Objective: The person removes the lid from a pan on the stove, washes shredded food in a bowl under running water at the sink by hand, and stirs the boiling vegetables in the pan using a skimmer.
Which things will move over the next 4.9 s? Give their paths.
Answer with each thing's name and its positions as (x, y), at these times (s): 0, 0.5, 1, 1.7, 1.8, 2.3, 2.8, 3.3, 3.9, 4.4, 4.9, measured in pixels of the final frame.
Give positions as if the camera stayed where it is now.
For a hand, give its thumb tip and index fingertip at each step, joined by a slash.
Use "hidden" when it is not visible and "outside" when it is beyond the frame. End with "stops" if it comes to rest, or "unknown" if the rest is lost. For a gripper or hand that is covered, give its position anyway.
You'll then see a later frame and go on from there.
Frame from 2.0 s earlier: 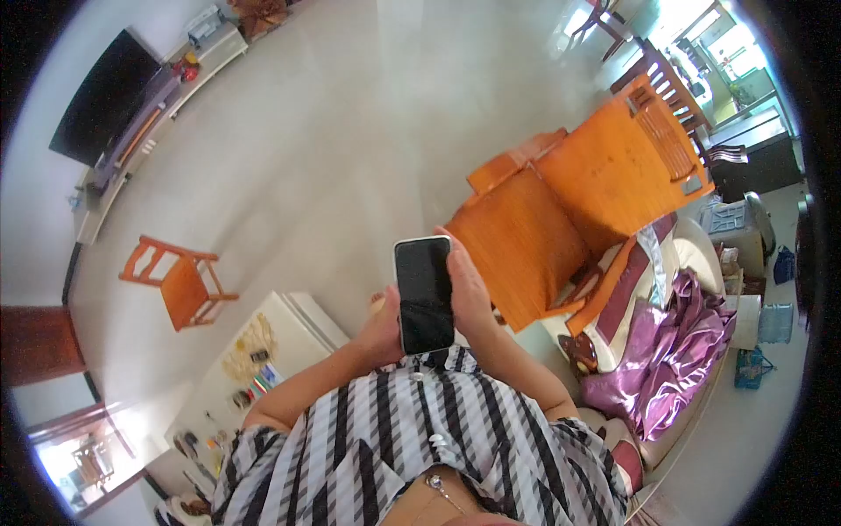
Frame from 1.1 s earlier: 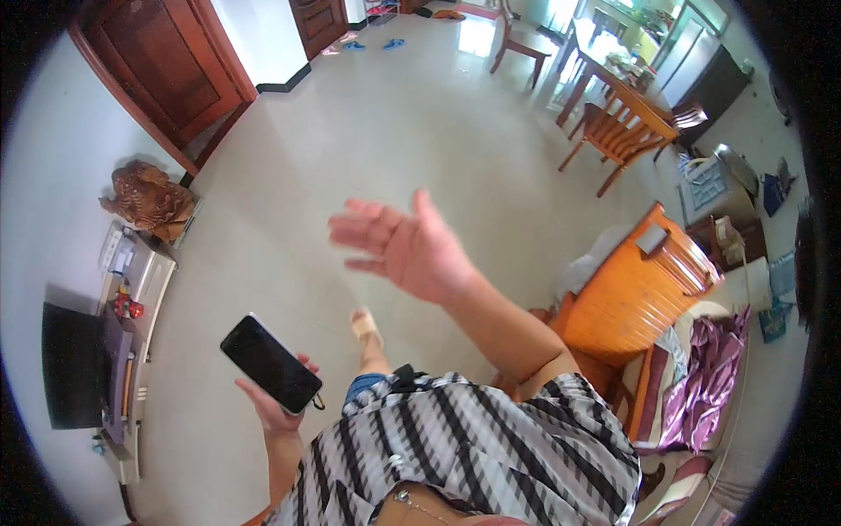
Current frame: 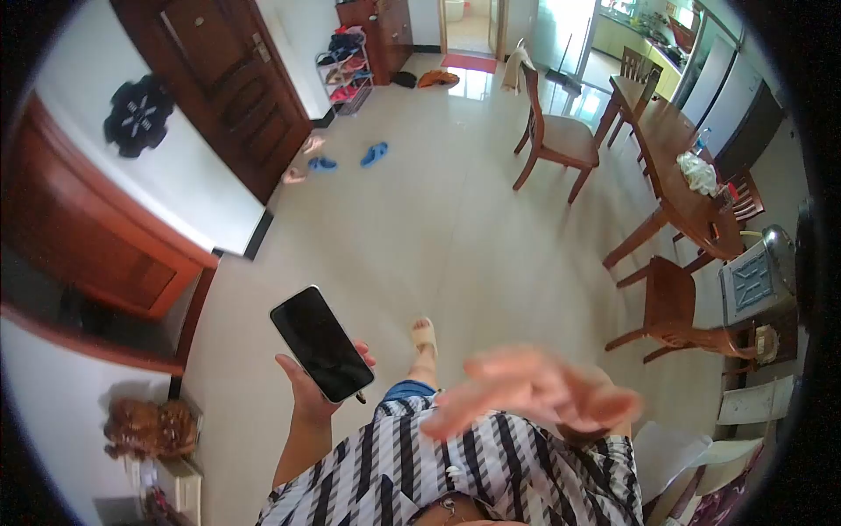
black smartphone: (322, 345) (431, 70) (419, 35) (495, 14) (494, 9) outside outside outside outside (635, 7) (653, 18)
left hand: (269, 356)/(343, 331) (402, 60)/(446, 72) (406, 27)/(423, 34) (486, 5)/(499, 16) (487, 0)/(499, 11) outside outside outside outside outside/(625, 3) (633, 1)/(633, 1)
right hand: (651, 384)/(463, 365) (568, 127)/(561, 125) (475, 24)/(472, 24) (538, 38)/(539, 40) (522, 22)/(524, 26) outside outside outside (622, 0)/(620, 1) (639, 10)/(638, 9) (657, 20)/(656, 21)

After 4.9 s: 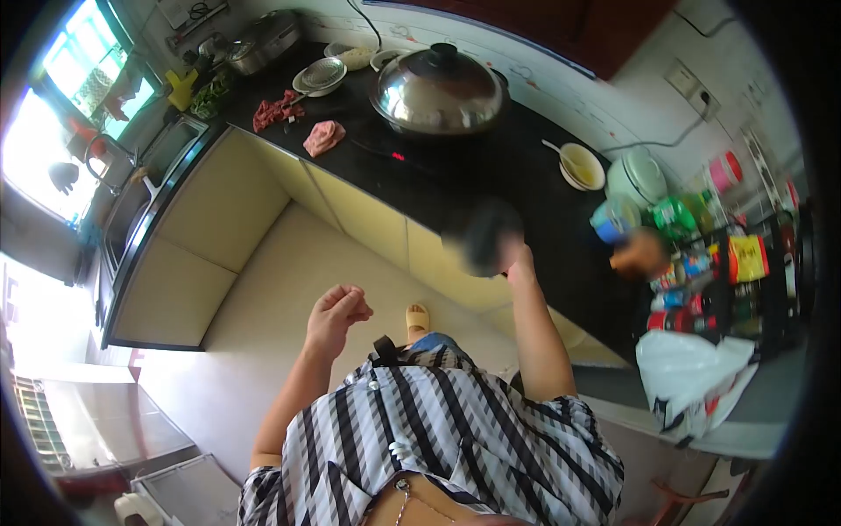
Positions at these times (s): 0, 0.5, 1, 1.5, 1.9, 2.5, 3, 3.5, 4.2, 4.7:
black smartphone: (489, 239) (497, 205) (489, 202) stops
steel pan lid with black knob: (438, 89) (438, 89) (464, 108) (384, 50) (244, 38) (265, 79) (254, 99) (271, 112) (298, 103) (289, 94)
steel skimmer: (315, 79) (315, 79) (315, 79) (315, 79) (315, 79) (356, 44) (515, 66) (504, 115) (509, 111) (486, 140)
left hand: (354, 291)/(360, 296) (428, 22)/(426, 10) (475, 40)/(473, 28) outside (208, 17)/(213, 22) (237, 39)/(233, 35) (245, 59)/(241, 54) (264, 70)/(258, 66) (297, 70)/(288, 57) (283, 90)/(278, 78)
right hand: (507, 233)/(500, 234) (517, 196)/(511, 201) (516, 197)/(527, 200) (537, 103)/(537, 103) (359, 28)/(364, 26) (315, 31)/(319, 35) (464, 77)/(485, 75) (466, 125)/(474, 127) (473, 141)/(489, 126) (449, 150)/(456, 150)

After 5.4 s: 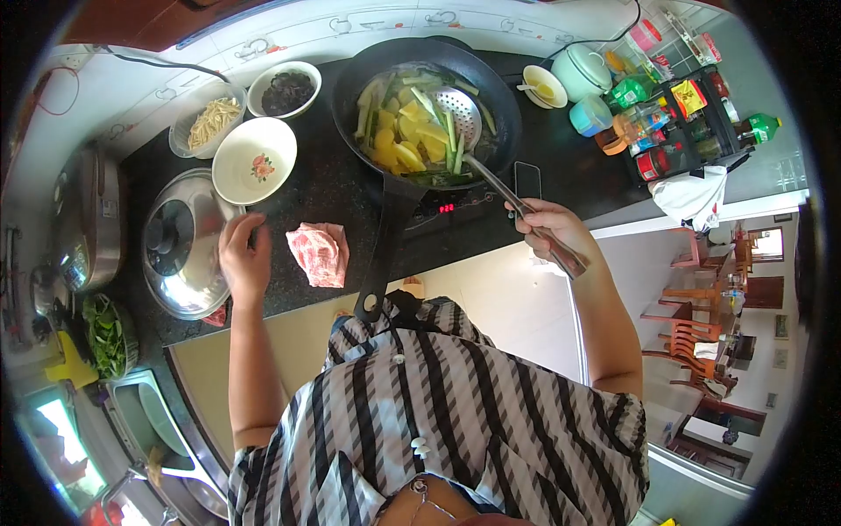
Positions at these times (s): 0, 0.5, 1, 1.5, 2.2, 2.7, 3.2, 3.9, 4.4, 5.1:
steel skimmer: (467, 155) (463, 153) (470, 155) (481, 104) (427, 109) (438, 115) (445, 126) (496, 132) (462, 132) (458, 99)
left hand: (261, 230)/(259, 219) (408, 132)/(408, 131) (413, 126)/(415, 121) (358, 150)/(358, 128) (310, 260)/(306, 249) (302, 255)/(296, 240) (320, 259)/(312, 238) stops
right hand: (529, 216)/(510, 206) (526, 232)/(509, 217) (531, 239)/(515, 221) (528, 206)/(529, 177) (485, 172)/(473, 162) (520, 234)/(509, 199) (500, 220)/(492, 190) (539, 211)/(529, 194) (538, 260)/(531, 227) (505, 199)/(499, 169)

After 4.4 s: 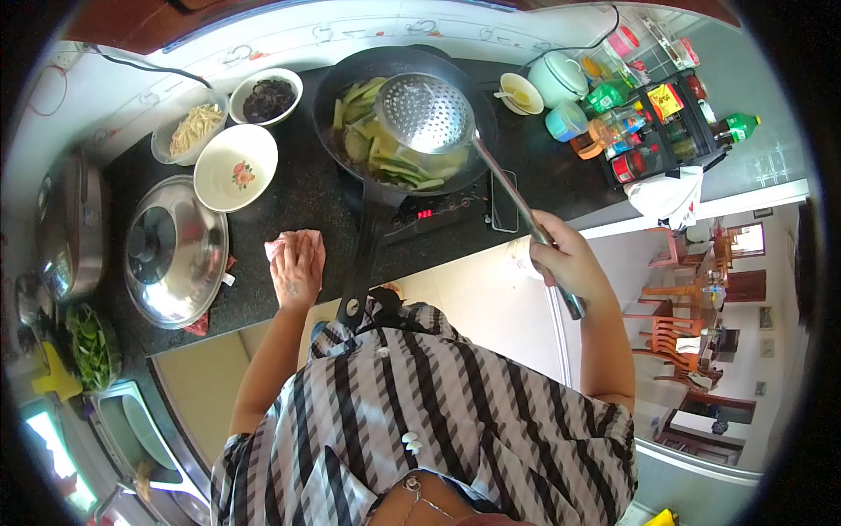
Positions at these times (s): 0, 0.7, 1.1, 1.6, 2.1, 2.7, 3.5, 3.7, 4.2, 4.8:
steel skimmer: (463, 134) (453, 104) (437, 88) (421, 107) (424, 133) (456, 95) (404, 134) (441, 101) (468, 121) (447, 127)
left hand: (314, 259)/(306, 237) (314, 261)/(309, 239) (303, 269)/(306, 240) (304, 268)/(303, 241) (303, 266)/(306, 242) (305, 260)/(303, 250) (304, 260)/(304, 246) (302, 259)/(302, 246) (306, 266)/(310, 259) (303, 259)/(307, 245)
right hand: (534, 251)/(526, 222) (498, 197)/(491, 169) (480, 158)/(476, 138) (483, 201)/(470, 174) (480, 212)/(472, 188) (497, 168)/(489, 148) (462, 221)/(451, 195) (485, 191)/(480, 165) (505, 196)/(496, 180) (503, 230)/(492, 206)

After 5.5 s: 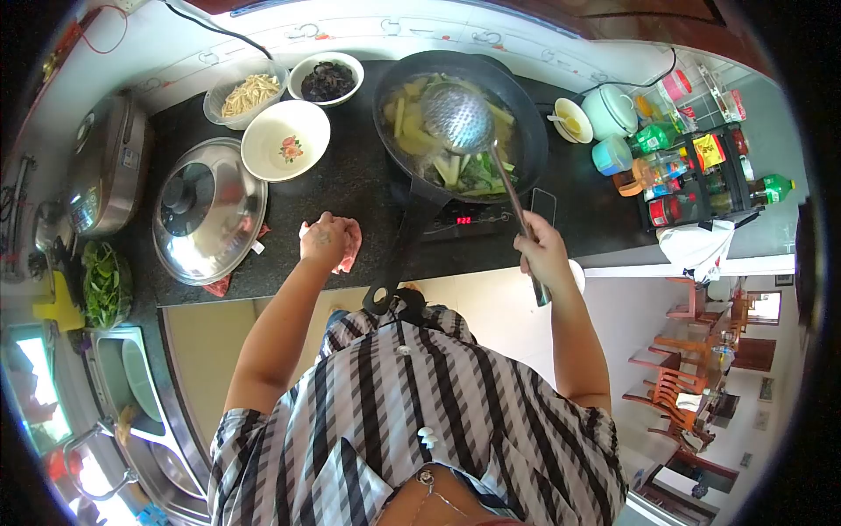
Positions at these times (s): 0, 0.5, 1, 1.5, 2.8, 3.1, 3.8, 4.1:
steel skimmer: (484, 139) (503, 105) (474, 110) (469, 126) (465, 162) (487, 127) (459, 108) (425, 115)
left hand: (340, 247)/(347, 227) (341, 247)/(346, 227) (343, 242)/(349, 229) (347, 236)/(347, 245) (337, 251)/(340, 241) (327, 268)/(333, 241) (264, 294)/(263, 294) (253, 291)/(253, 293)
right hand: (519, 241)/(516, 214) (520, 177)/(521, 159) (514, 206)/(508, 181) (508, 225)/(505, 198) (495, 265)/(497, 238) (503, 240)/(515, 211) (477, 187)/(487, 160) (418, 146)/(430, 129)

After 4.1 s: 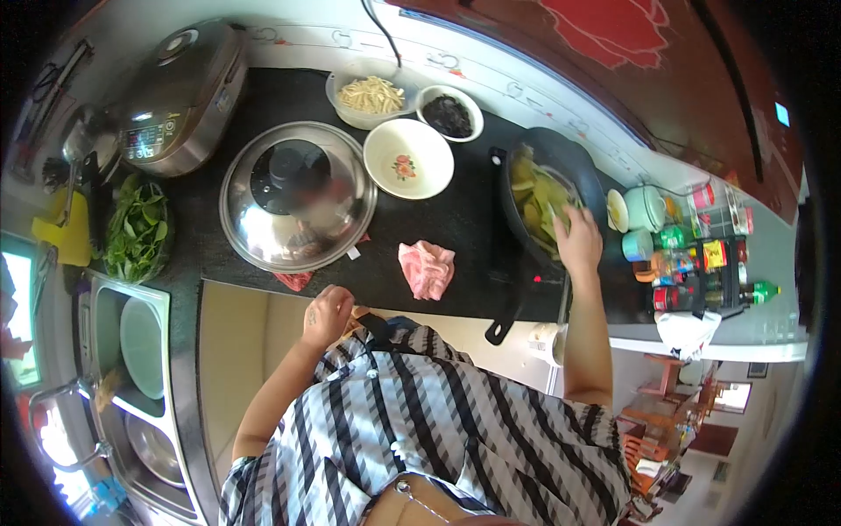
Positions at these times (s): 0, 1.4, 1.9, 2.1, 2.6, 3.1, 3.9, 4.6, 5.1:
clear plastic bowl of shredded food: (371, 96) (230, 252) (162, 429) (163, 444) (163, 449) (166, 453) (169, 459) (156, 446) (149, 450)
chrome faucet lever: hidden (98, 389) (98, 389) (98, 389) (98, 389) (113, 362) (136, 326) stops
left hand: (351, 299)/(348, 300) (206, 329)/(188, 298) (177, 461)/(157, 460) (177, 468)/(162, 469) (178, 465)/(168, 470) (184, 468)/(177, 475) (185, 471)/(181, 481) (172, 459)/(161, 473) (169, 463)/(143, 470)
right hand: (556, 219)/(565, 208) (208, 206)/(213, 204) (157, 440)/(140, 420) (175, 466)/(160, 451) (171, 463)/(158, 453) (103, 380)/(97, 373) (137, 411)/(138, 413) (160, 460)/(151, 448) (178, 478)/(163, 466)

